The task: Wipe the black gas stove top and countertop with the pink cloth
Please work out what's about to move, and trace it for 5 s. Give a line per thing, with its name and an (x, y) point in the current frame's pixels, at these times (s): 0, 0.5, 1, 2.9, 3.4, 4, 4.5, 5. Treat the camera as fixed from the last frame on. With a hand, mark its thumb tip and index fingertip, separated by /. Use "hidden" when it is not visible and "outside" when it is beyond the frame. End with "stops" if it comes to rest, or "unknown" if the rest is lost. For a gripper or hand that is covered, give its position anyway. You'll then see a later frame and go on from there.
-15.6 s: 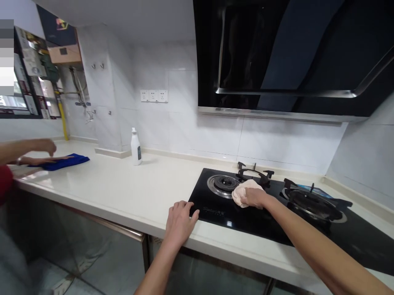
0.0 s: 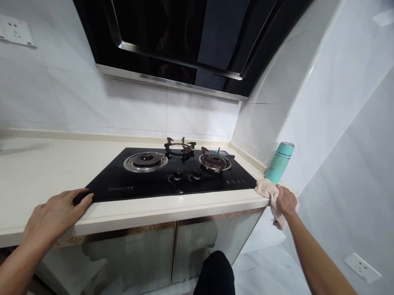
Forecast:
pale pink cloth: (265, 200) (237, 206) (143, 223) (161, 262) (153, 277) (162, 232) (159, 220) (125, 223)

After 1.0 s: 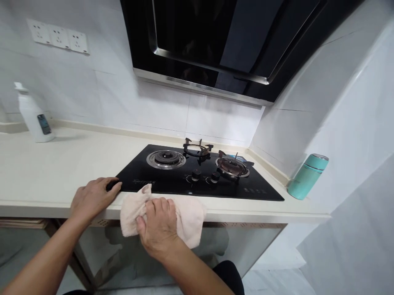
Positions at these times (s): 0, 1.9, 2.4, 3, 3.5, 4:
pale pink cloth: (163, 216) (176, 256) (169, 269) (181, 228) (176, 215) (146, 212)
right hand: (137, 220)/(146, 205) (182, 248)/(185, 242) unknown

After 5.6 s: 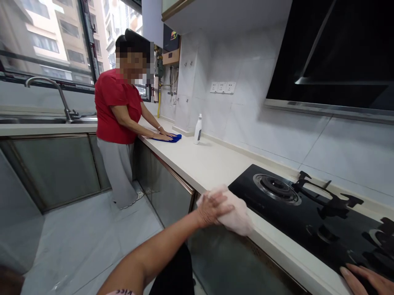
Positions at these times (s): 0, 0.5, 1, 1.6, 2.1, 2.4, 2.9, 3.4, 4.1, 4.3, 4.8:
pale pink cloth: (228, 210) (200, 183) (224, 202) (334, 286) (244, 217) (208, 188) (275, 238) outside (314, 265) outside hidden
left hand: (225, 224)/(230, 210) (195, 193)/(200, 177) (226, 214)/(230, 199) outside (245, 233)/(254, 214) (206, 194)/(214, 182) (276, 255)/(290, 237) outside/(350, 289) (276, 207)/(272, 204) stops

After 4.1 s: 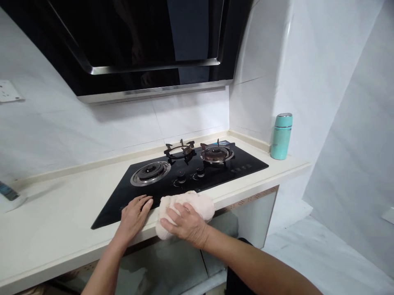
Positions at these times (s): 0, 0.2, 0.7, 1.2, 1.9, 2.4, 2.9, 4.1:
pale pink cloth: (185, 213) (216, 200) (288, 172) (260, 182) (235, 195) hidden hidden (174, 213)
left hand: (149, 201)/(151, 198) (151, 202)/(151, 198) (153, 201)/(151, 197) (156, 202)/(152, 195) (153, 204)/(150, 197) (156, 203)/(152, 196) (158, 205)/(153, 198) (150, 203)/(153, 200)
right hand: (171, 226)/(161, 223) (206, 213)/(198, 208) (284, 183)/(277, 167) (253, 198)/(247, 178) (229, 201)/(224, 196) unknown

